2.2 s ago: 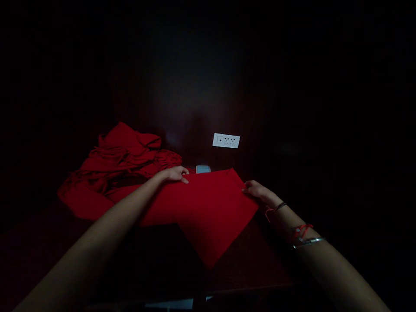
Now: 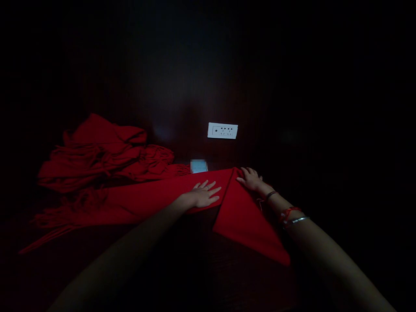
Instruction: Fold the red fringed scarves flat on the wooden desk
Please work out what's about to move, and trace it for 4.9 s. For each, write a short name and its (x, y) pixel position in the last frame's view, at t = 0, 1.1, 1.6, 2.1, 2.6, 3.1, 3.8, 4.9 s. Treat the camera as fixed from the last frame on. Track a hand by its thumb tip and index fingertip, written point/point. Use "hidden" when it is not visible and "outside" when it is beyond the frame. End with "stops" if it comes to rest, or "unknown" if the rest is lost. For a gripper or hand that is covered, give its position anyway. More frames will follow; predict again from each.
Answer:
red fringed scarf: (218, 201) (206, 208) (203, 208) (220, 235) (219, 241) (212, 234) (214, 236) (214, 237)
left hand: (220, 198)/(221, 189) (148, 198)/(145, 186) (108, 180)/(105, 176) (212, 224)/(214, 203) (171, 232)/(184, 208) (175, 196)/(179, 180) (183, 208)/(190, 194) (178, 208)/(188, 200)
right hand: (238, 178)/(241, 169) (216, 212)/(214, 195) unknown

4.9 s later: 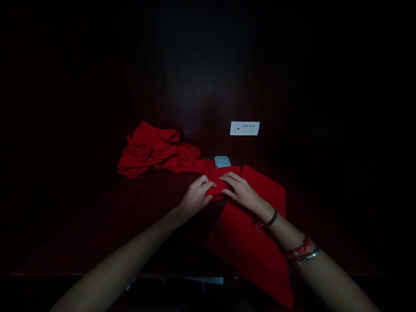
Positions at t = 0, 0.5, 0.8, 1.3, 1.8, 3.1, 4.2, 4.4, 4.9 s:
red fringed scarf: (239, 217) (239, 218) (239, 219) (239, 218) (239, 219) (237, 213) (244, 205) (242, 209) (247, 213)
left hand: (209, 193)/(217, 188) (208, 187)/(211, 178) (202, 181)/(203, 173) (213, 195)/(214, 170) (209, 192)/(209, 182) (201, 187)/(203, 178) (198, 179)/(198, 170) (198, 180)/(198, 171) (218, 188)/(220, 176)
right hand: (223, 190)/(218, 179) (221, 187)/(217, 180) (211, 201)/(209, 181) (221, 186)/(219, 178) (217, 194)/(211, 187) (246, 217)/(236, 216) (281, 194)/(277, 194) (277, 217)/(268, 216) (256, 191)/(251, 191)

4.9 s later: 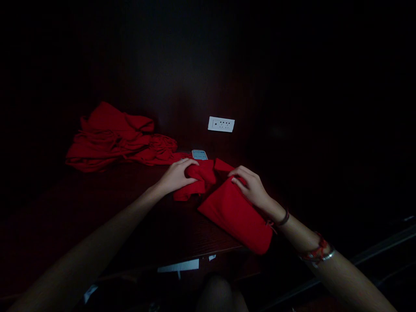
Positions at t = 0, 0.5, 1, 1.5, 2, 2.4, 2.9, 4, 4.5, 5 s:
red fringed scarf: (224, 199) (219, 198) (219, 193) (221, 195) (220, 195) (217, 195) (216, 193) (234, 195) (230, 191) (228, 194)
left hand: (198, 178)/(199, 167) (205, 169)/(203, 170) (196, 193)/(199, 182) (202, 182)/(206, 181) (218, 186)/(212, 192) (208, 178)/(204, 188) (209, 186)/(206, 184) (206, 173)/(205, 180) (202, 156)/(199, 160) (203, 186)/(193, 171)
right hand: (233, 179)/(228, 179) (215, 173)/(216, 173) (263, 189)/(259, 189) (242, 202)/(238, 189) (243, 208)/(238, 194) (231, 174)/(228, 171) (233, 198)/(234, 196) (270, 176)/(268, 169) (268, 175)/(263, 171) (265, 187)/(258, 175)

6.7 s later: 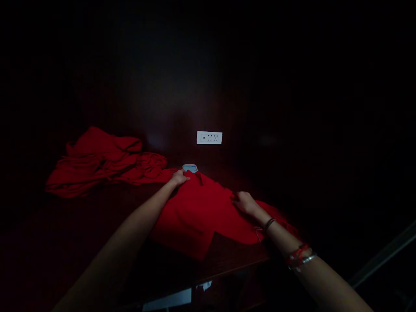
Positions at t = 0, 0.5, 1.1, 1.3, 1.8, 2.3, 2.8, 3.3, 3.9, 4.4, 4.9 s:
red fringed scarf: (205, 212) (198, 218) (198, 214) (199, 214) (201, 211) (204, 212) (210, 227) (214, 229) (215, 225) (218, 229) (218, 220)
left hand: (192, 177)/(190, 174) (184, 182)/(185, 175) (178, 180)/(179, 177) (188, 186)/(189, 180) (188, 184)/(181, 192) (192, 190)/(192, 181) (194, 186)/(197, 182) (184, 189)/(184, 187) (179, 175)/(184, 177) (170, 188)/(174, 181) (164, 189)/(168, 184)
right hand: (233, 202)/(233, 201) (202, 182)/(204, 179) (214, 172)/(215, 173) (215, 188)/(217, 181) (226, 183)/(223, 185) (240, 201)/(241, 200) (248, 205)/(247, 205) (254, 210)/(252, 208) (251, 206)/(246, 205) (247, 204)/(244, 200) (247, 205)/(246, 203)

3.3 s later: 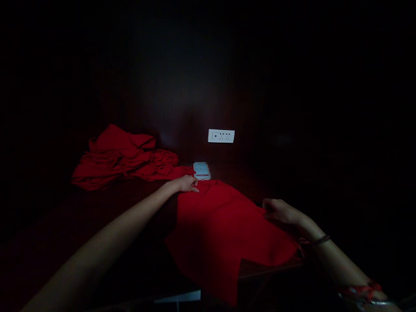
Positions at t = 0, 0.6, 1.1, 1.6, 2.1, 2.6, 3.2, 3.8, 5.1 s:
red fringed scarf: (224, 230) (226, 226) (229, 230) (229, 220) (230, 215) (220, 214) (210, 223) (210, 228) (197, 233)
left hand: (195, 188)/(195, 186) (190, 174)/(195, 175) (182, 186)/(185, 179) (176, 187)/(179, 181) (172, 182)/(171, 184) (180, 193)/(179, 189) (166, 190)/(173, 194) (155, 191)/(168, 190) (161, 188)/(163, 193)
right hand: (267, 214)/(265, 211) (264, 209)/(259, 207) (260, 207)/(257, 202) (260, 208)/(259, 205) (265, 208)/(264, 206) (225, 197)/(227, 188) (195, 181)/(196, 178) (206, 180)/(208, 178) (188, 190)/(177, 192)

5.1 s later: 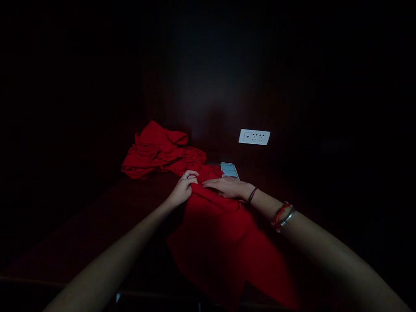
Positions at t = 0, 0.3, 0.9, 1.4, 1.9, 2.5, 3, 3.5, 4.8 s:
red fringed scarf: (228, 238) (226, 235) (231, 234) (234, 229) (234, 220) (237, 219) (233, 214) (229, 217) (229, 211)
left hand: (193, 185)/(195, 191) (189, 183)/(192, 189) (203, 194)/(207, 192) (197, 206)/(190, 206) (197, 214)/(198, 202) (178, 222)/(192, 196) (195, 174)/(193, 177) (196, 178)/(199, 172) (200, 169)/(200, 166)
right hand: (219, 191)/(208, 191) (226, 189)/(217, 189) (244, 211)/(239, 192) (264, 213)/(256, 199) (267, 215)/(267, 201) (269, 224)/(268, 219) (269, 209)/(267, 210) (268, 224)/(265, 224) (225, 183)/(224, 175)

